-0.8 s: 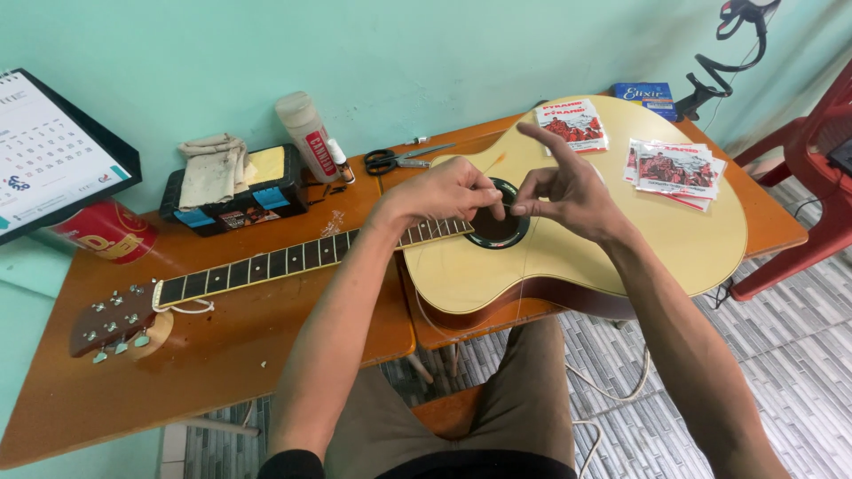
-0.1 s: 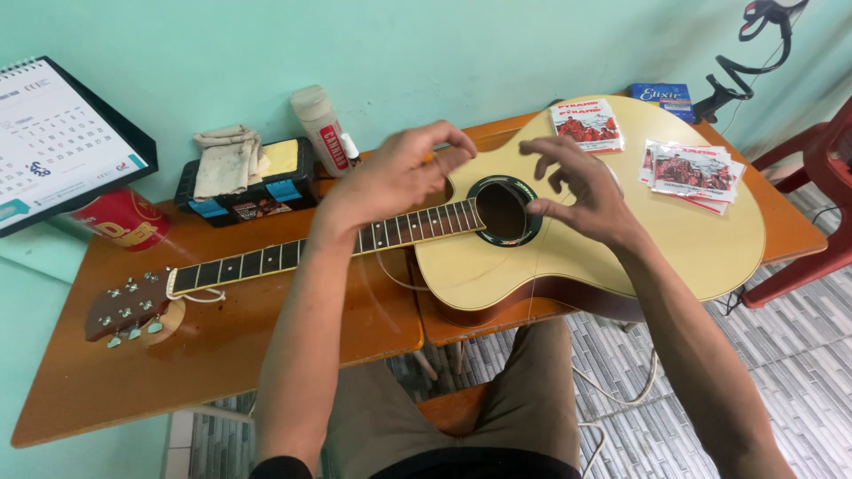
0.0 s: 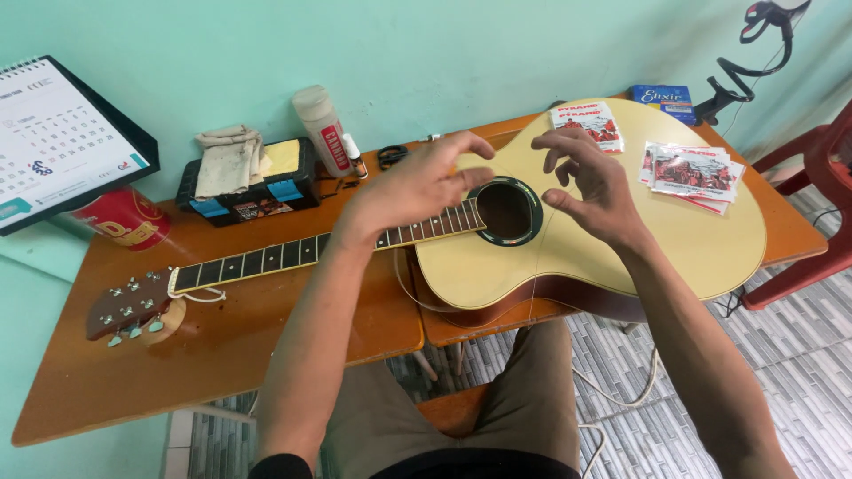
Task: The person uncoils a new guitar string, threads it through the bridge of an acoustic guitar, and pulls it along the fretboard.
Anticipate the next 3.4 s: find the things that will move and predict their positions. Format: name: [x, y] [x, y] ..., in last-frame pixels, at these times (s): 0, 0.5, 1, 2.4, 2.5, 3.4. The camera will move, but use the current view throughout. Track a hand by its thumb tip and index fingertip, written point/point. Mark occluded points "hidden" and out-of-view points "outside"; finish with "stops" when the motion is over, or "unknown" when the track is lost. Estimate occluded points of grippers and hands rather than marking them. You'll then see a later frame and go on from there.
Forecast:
thin metal guitar string: [473, 306] [514, 334] [519, 356] [507, 199] [510, 197] [417, 211]
left hand: [491, 175]/[493, 157] [546, 200]/[525, 152] [547, 193]/[516, 139] [493, 198]/[494, 199] [489, 197]/[494, 197] [334, 220]/[338, 215]
right hand: [537, 197]/[537, 140] [505, 205]/[508, 175] [494, 191]/[501, 186] [530, 201]/[527, 193] [531, 203]/[530, 188] [499, 184]/[495, 183]

